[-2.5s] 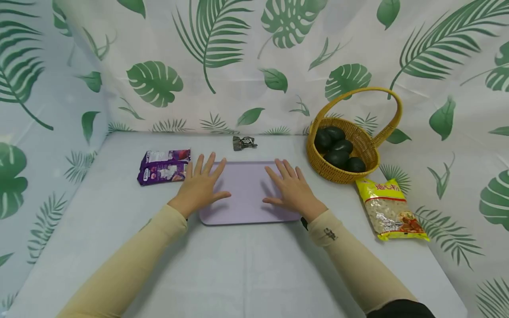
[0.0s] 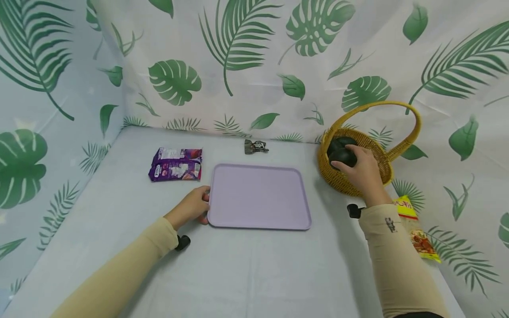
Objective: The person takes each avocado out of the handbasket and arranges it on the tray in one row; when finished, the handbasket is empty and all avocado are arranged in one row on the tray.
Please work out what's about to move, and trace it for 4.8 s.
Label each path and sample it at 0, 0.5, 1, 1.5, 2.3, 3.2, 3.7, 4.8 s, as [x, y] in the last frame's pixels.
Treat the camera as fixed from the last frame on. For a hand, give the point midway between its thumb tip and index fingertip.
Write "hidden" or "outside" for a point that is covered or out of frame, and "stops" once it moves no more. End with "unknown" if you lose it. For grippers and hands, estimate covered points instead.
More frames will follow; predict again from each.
dark green avocado: [344, 158] [269, 166] [222, 168] stops
right hand: [347, 153] [272, 164] [226, 166] [223, 165] [237, 156] [311, 149] [360, 159] [368, 172]

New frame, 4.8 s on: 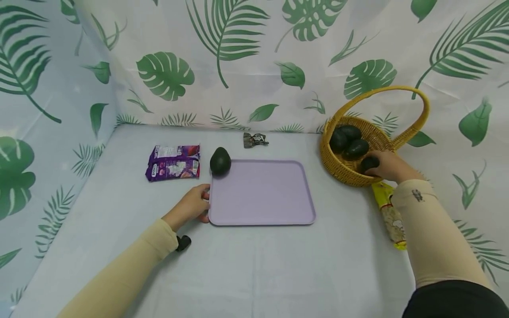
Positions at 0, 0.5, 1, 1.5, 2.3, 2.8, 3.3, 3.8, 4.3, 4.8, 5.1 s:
dark green avocado: [369, 164] [358, 151] [291, 151] [244, 160] [240, 162] stops
right hand: [372, 163] [361, 151] [297, 153] [249, 160] [246, 160] [257, 155] [291, 148] [344, 140] [365, 135] [358, 145] [357, 148]

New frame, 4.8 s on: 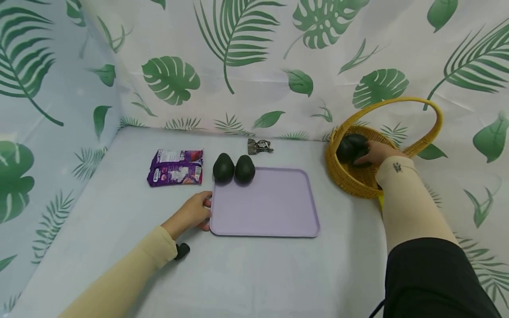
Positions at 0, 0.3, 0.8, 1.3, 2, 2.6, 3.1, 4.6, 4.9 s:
dark green avocado: [362, 155] [361, 154] [362, 153] [373, 146] [319, 160] [265, 171] stops
right hand: [366, 154] [364, 157] [366, 156] [372, 148] [324, 159] [272, 171] [270, 172] [286, 164] [319, 158]

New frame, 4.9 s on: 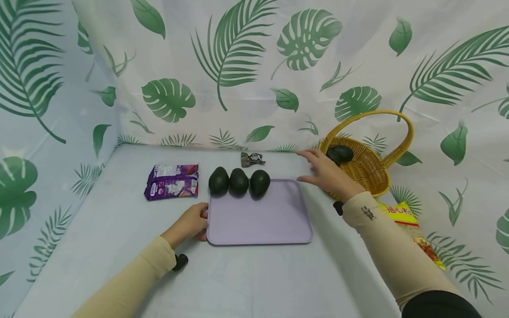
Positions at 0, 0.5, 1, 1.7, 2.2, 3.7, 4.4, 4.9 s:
dark green avocado: [332, 156] [332, 156] [330, 160] [332, 163] [332, 163] [287, 184] [278, 181] [277, 180]
right hand: [306, 166] [346, 155] [335, 156] [334, 165] [336, 163] [293, 183] [284, 181] [288, 178]

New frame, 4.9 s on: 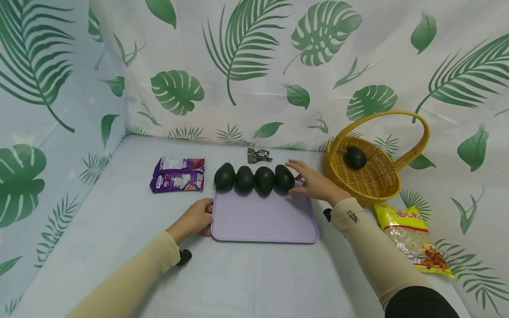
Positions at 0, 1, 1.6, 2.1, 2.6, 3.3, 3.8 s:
dark green avocado: [355, 158] [355, 158] [353, 156] [350, 157] [355, 152] [367, 158] [321, 178]
right hand: [296, 177] [357, 150] [358, 152] [356, 159] [361, 152] [367, 159] [320, 181]

